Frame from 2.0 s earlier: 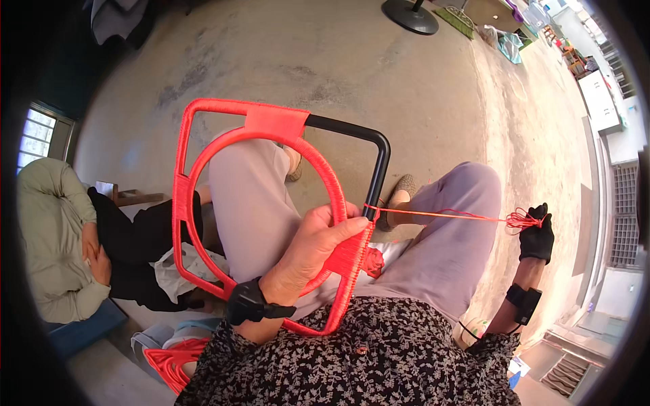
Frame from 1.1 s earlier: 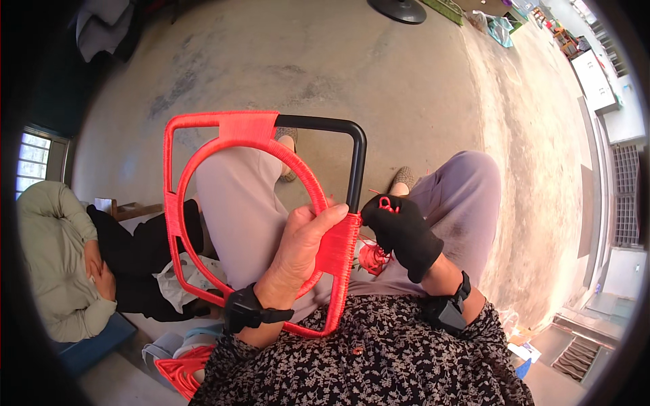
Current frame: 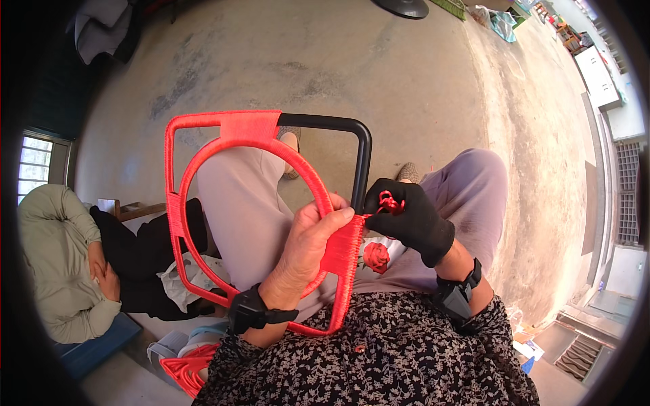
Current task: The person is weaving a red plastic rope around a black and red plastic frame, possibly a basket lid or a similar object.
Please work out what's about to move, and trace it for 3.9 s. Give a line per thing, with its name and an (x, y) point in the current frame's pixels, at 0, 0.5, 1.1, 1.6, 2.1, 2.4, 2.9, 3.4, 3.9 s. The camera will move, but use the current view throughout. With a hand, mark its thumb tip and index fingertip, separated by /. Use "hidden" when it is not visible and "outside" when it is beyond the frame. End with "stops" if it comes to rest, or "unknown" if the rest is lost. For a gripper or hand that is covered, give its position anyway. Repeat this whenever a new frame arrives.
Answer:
bundle of red plastic rope: (390, 206) (388, 209) (389, 209) (399, 188) (404, 226) (413, 218) (420, 222) (411, 231) (416, 233)
right hand: (366, 221)/(370, 213) (368, 223)/(366, 215) (367, 217)/(368, 212) (397, 182)/(396, 160) (385, 233)/(374, 227) (392, 219)/(384, 217) (408, 209)/(393, 219) (408, 221)/(415, 217) (416, 210)/(414, 205)

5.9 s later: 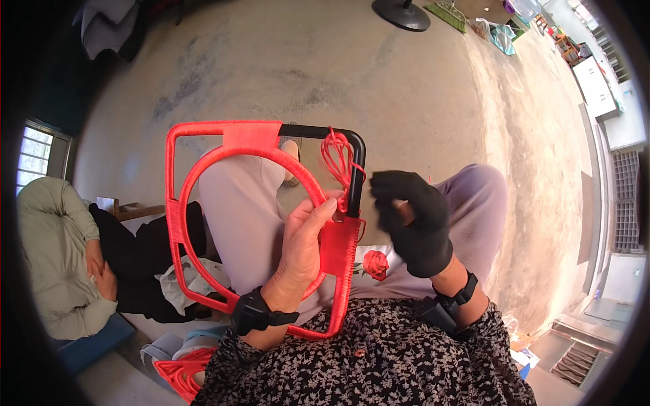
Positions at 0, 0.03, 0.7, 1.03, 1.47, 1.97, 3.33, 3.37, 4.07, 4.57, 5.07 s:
bundle of red plastic rope: (339, 167) (340, 168) (413, 208) (412, 206) (417, 208) (413, 190) (392, 220) (388, 219) (414, 212) (377, 256) (397, 223)
left hand: (328, 197)/(341, 191) (330, 199)/(344, 194) (352, 222)/(354, 217) (353, 219)/(355, 221) (350, 217)/(352, 217) (347, 218)/(347, 216) (349, 219)/(353, 214) (349, 218)/(353, 215) (351, 220)/(353, 220) (350, 207)/(353, 218) (350, 209)/(352, 207)
right hand: (378, 204)/(375, 183) (379, 203)/(376, 182) (434, 175)/(407, 170) (417, 191)/(412, 172) (423, 202)/(418, 175) (439, 187)/(427, 174) (377, 230)/(383, 215) (373, 227)/(379, 213) (390, 213)/(390, 196) (377, 236)/(372, 227) (371, 219)/(373, 208)

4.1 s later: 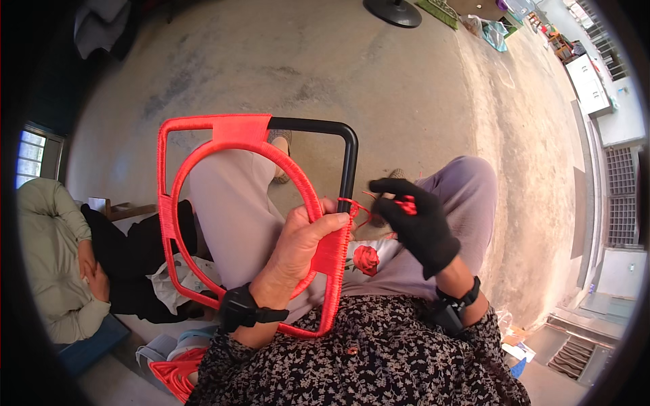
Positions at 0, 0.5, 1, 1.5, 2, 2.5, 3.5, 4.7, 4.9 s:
bundle of red plastic rope: (405, 206) (368, 250) (388, 217) (383, 211) (378, 208) (396, 178) (423, 236) (514, 216) (511, 216)
left hand: (341, 214)/(343, 214) (340, 201)/(344, 212) (340, 203)/(342, 201) (336, 209)/(337, 203) (338, 203)/(341, 209) (339, 206)/(341, 210) stops
right hand: (381, 207)/(381, 191) (368, 231)/(362, 221) (361, 214)/(363, 202) (359, 212)/(359, 210) (352, 219)/(350, 216) (376, 171)/(385, 158) (388, 236)/(388, 233) (534, 197)/(525, 188) (526, 189)/(514, 184)

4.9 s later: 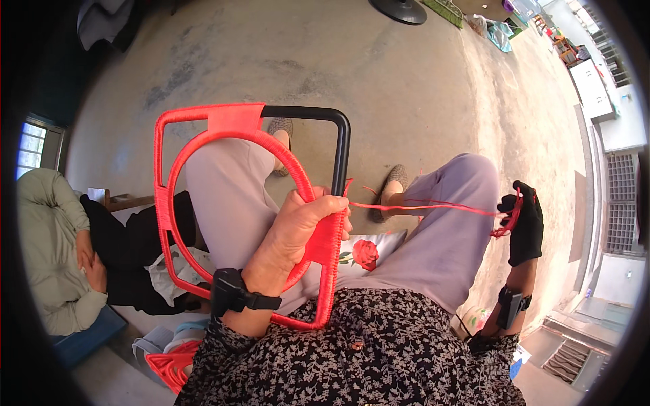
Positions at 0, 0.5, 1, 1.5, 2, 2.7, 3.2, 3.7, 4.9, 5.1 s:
red and black rope-wrapped frame: (249, 209) (249, 208) (250, 209) (254, 210) (264, 197) (272, 195) stops
bundle of red plastic rope: (511, 215) (376, 254) (357, 254) hidden hidden hidden hidden hidden (347, 238) (349, 240)
left hand: (343, 198)/(341, 208) (335, 190)/(346, 204) (306, 179)/(317, 180) (313, 176)/(297, 162) (214, 339)/(208, 340) (244, 363)/(242, 364) (242, 355)/(241, 357) (261, 378)/(257, 381) (302, 283)/(296, 286) (302, 283)/(295, 286)
right hand: (527, 188)/(514, 183) (377, 260)/(365, 238) (340, 235)/(331, 228) (349, 252)/(334, 235) (346, 234)/(327, 216) (352, 214)/(331, 203) (353, 209)/(333, 199) (351, 204)/(331, 196) (342, 198)/(324, 194) (347, 196)/(328, 192)

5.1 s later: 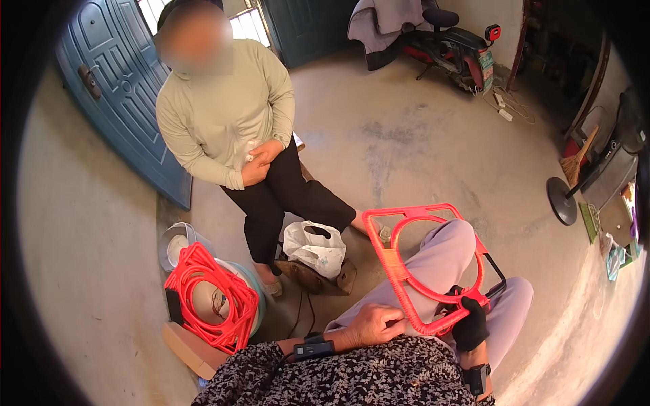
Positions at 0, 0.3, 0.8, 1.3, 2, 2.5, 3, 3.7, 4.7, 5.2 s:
red and black rope-wrapped frame: (433, 264) (435, 263) (435, 264) (434, 263) (432, 263) (442, 253) (419, 267) (414, 264) (433, 265) (439, 268)
bundle of red plastic rope: (443, 325) (442, 324) (441, 326) (441, 326) (439, 327) (441, 331) (443, 336) (535, 370) (520, 347) (496, 314)
left hand: (403, 323)/(396, 322) (403, 321)/(397, 320) (403, 322)/(397, 320) (405, 322)/(396, 322) (403, 322)/(396, 321) (387, 340)/(377, 340) (470, 263)/(475, 271) (464, 276)/(462, 277) (463, 268)/(461, 277) (462, 254)/(460, 265)
right hand: (467, 299)/(457, 291) (467, 300)/(458, 291) (466, 301)/(456, 292) (463, 301)/(454, 293) (464, 300)/(453, 293) (481, 315)/(470, 299) (449, 317)/(452, 300) (556, 362)/(557, 352) (532, 342)/(542, 331) (491, 380)/(494, 377)

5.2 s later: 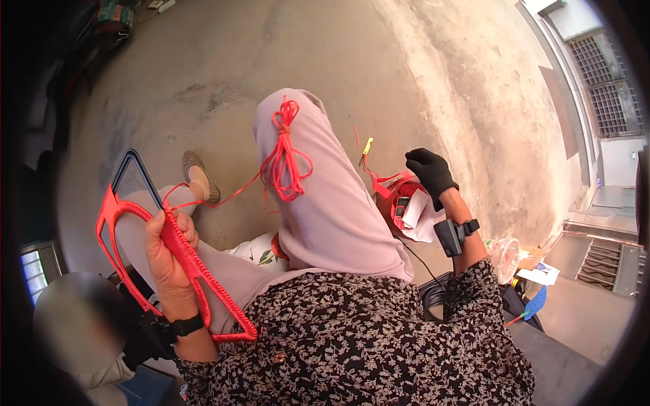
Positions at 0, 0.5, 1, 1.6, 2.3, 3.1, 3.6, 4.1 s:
red and black rope-wrapped frame: (162, 254) (159, 265) (160, 261) (164, 257) (183, 242) (188, 241) (188, 237) (210, 218)
small yellow thread snips: (367, 150) (367, 150) (370, 153) (379, 113) (375, 129) (371, 147) (399, 173) hidden
left hand: (159, 210)/(174, 213) (167, 220)/(179, 219) (180, 218)/(188, 215) (190, 209)/(196, 211) (221, 194)/(227, 197) (268, 197)/(238, 174) (263, 178)/(238, 168) (288, 176)/(283, 164)
right hand: (407, 163)/(406, 156) (370, 184)/(382, 169) (385, 160)/(379, 154) (382, 128)/(386, 100) (381, 147)/(376, 140) (377, 136)/(374, 131) (400, 137)/(390, 137) (313, 175)/(309, 168)

